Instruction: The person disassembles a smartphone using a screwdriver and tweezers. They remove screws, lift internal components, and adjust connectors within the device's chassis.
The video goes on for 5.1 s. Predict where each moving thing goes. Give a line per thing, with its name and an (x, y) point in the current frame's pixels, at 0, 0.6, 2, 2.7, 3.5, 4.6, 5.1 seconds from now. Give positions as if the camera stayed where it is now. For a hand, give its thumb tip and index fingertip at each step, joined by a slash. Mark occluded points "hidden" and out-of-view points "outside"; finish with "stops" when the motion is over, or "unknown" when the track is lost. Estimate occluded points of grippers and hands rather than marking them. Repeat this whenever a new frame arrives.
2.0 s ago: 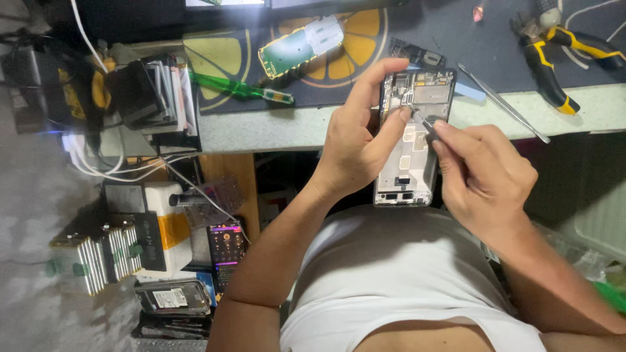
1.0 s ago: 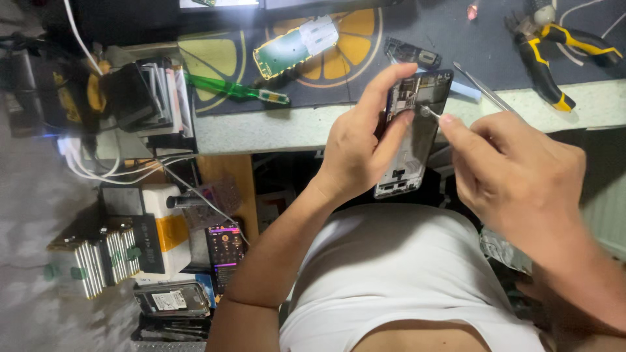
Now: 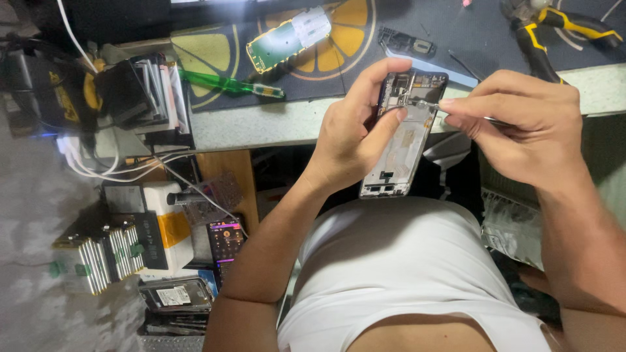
silver precision screwdriver with red cap: (469, 114) (467, 118) (463, 122) (460, 122) (457, 127) (489, 118) (480, 71)
left hand: (401, 115)/(401, 65) (402, 115)/(401, 69) (393, 111)/(399, 61) (393, 111)/(393, 65) (391, 114)/(390, 76) (397, 110)/(395, 63) (395, 110)/(397, 66)
right hand: (454, 114)/(448, 100) (445, 117)/(448, 104) (442, 118)/(447, 107) (444, 121)/(447, 108) (443, 127)/(446, 114) (472, 111)/(470, 94) (507, 95)/(452, 80)

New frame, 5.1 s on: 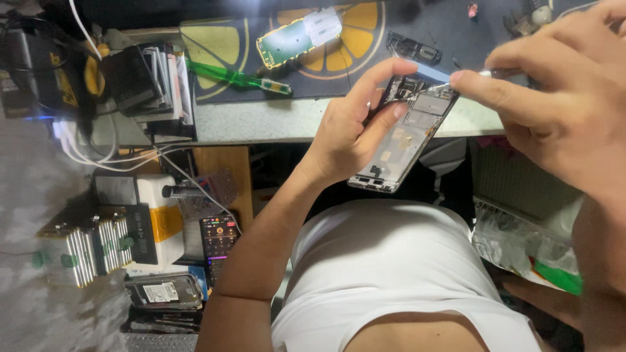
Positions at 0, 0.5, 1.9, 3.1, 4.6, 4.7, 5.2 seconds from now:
silver precision screwdriver with red cap: (487, 74) (482, 67) (459, 82) (477, 66) (485, 89) (483, 98) (477, 103)
right hand: (510, 100)/(461, 81) (496, 84)/(452, 74) (487, 78)/(455, 75) (494, 91)/(455, 75) (485, 105)/(459, 95) (472, 106)/(453, 97) (470, 119)/(456, 105)

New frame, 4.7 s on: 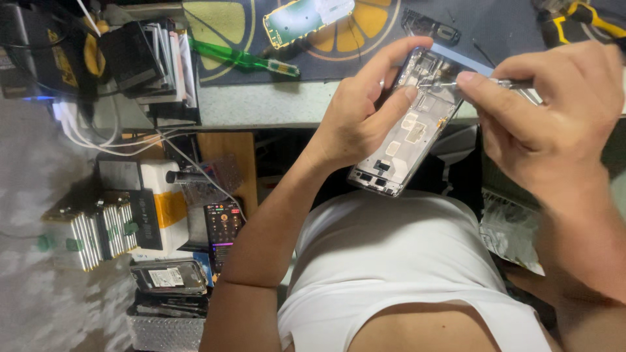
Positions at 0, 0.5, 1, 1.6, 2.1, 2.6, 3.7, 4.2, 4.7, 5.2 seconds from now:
opened smartphone chassis: (409, 123) (410, 121) (409, 121) (412, 124) (410, 126) (412, 125) (418, 122) (422, 123) (428, 128) (429, 126)
silver precision screwdriver with red cap: (499, 84) (492, 90) (494, 89) (465, 90) (468, 101) (452, 110) (452, 95) (474, 93) (505, 42) (516, 37)
left hand: (413, 92)/(423, 47) (412, 93)/(420, 43) (410, 96)/(418, 43) (417, 96)/(427, 43) (420, 100)/(425, 52) (421, 101)/(424, 55) (424, 98)/(431, 40) (428, 99)/(426, 43) (429, 104)/(424, 68) (431, 99)/(429, 67)
right hand: (486, 93)/(468, 84) (484, 107)/(470, 92) (485, 102)/(461, 94) (468, 93)/(469, 83) (441, 99)/(453, 81) (434, 94)/(444, 88) (444, 82)/(450, 79) (457, 66)/(469, 53) (458, 55)/(464, 60) (462, 43)/(469, 50)

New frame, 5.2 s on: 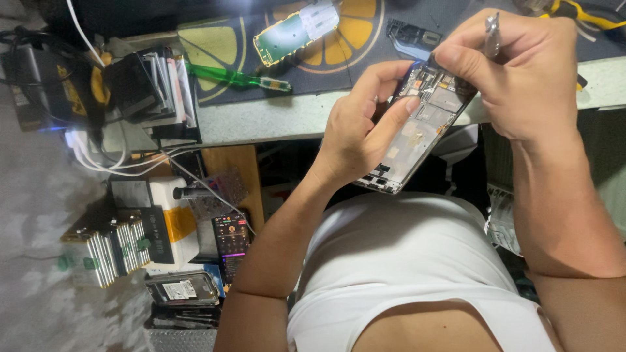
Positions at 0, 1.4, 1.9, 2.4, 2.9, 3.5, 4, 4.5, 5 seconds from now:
silver precision screwdriver with red cap: (492, 37) (530, 110) (497, 102) (477, 112) (450, 80) (475, 84) (470, 91) (461, 90) (435, 80)
left hand: (416, 103)/(412, 71) (403, 104)/(408, 90) (404, 103)/(407, 91) (405, 102)/(409, 91) (406, 98)/(405, 82) (410, 100)/(400, 46) (414, 104)/(404, 51) (415, 103)/(401, 52) (412, 99)/(404, 54)
right hand: (439, 47)/(447, 52) (517, 120)/(532, 104) (483, 103)/(494, 90) (471, 106)/(470, 93) (459, 87)/(474, 82) (480, 92)/(485, 81) (477, 96)/(482, 88) (471, 97)/(476, 90) (450, 85)/(444, 79)

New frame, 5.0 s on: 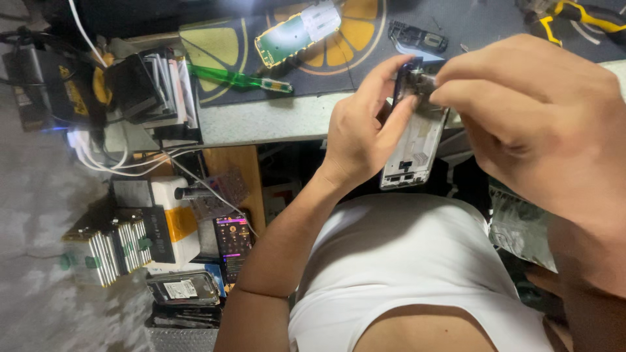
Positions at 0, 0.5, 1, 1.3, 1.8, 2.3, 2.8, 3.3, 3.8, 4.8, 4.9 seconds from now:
opened smartphone chassis: (417, 125) (420, 125) (426, 124) (428, 133) (430, 127) (433, 118) (429, 125) (428, 123) (428, 127) (425, 123) (421, 121)
silver precision screwdriver with red cap: (435, 83) (521, 86) (525, 86) (522, 85) (522, 79) (527, 77) (520, 82) (480, 76) (492, 74) (528, 83) (525, 85)
left hand: (413, 100)/(404, 55) (413, 106)/(407, 56) (414, 105)/(409, 55) (415, 101)/(412, 49) (416, 101)/(411, 56) (421, 98)/(418, 55) (419, 97)/(417, 52) (422, 97)/(416, 55) (421, 101)/(415, 60) (412, 84)/(422, 52) (411, 81)/(419, 48)
right hand: (450, 88)/(444, 83) (509, 95)/(528, 83) (512, 95)/(529, 84) (508, 88)/(523, 82) (515, 80)/(528, 77) (519, 82)/(537, 76) (505, 90)/(524, 84) (488, 89)/(494, 81) (483, 79)/(482, 64) (525, 81)/(544, 80) (520, 86)/(537, 86)

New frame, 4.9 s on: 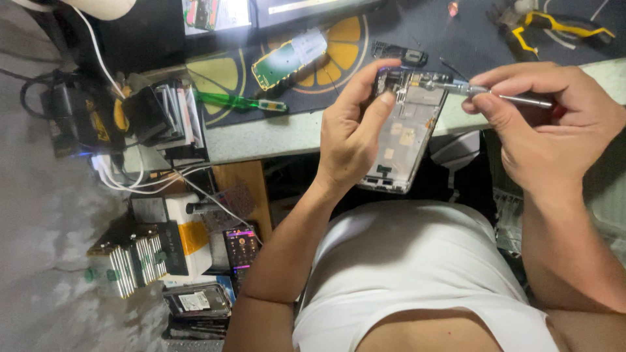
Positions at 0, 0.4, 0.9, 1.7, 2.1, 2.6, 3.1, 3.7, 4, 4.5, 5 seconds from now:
opened smartphone chassis: (402, 132) (413, 120) (404, 110) (353, 114) (362, 120) (385, 139) (380, 139) (383, 141) (389, 138) (397, 115) (359, 109)
silver precision screwdriver with red cap: (492, 95) (501, 98) (541, 60) (484, 52) hidden hidden hidden hidden hidden (454, 35) (454, 35)
left hand: (389, 97)/(395, 68) (403, 84)/(404, 57) (396, 64)/(396, 27) (344, 63)/(421, 69) (358, 73)/(428, 96) (354, 111)/(418, 101) (397, 109)/(417, 94) (402, 116)/(418, 99) (405, 119)/(420, 107) (412, 144)/(398, 71) (400, 128)/(389, 57)
right hand: (488, 96)/(503, 95) (489, 92)/(507, 88) (540, 62)/(555, 58) (492, 78)/(495, 73) (452, 65)/(445, 57) (431, 69)/(431, 76) (418, 69)/(416, 74) (422, 68)/(421, 74) (428, 72)/(430, 83) (437, 73)/(431, 73) (427, 65)/(427, 72)

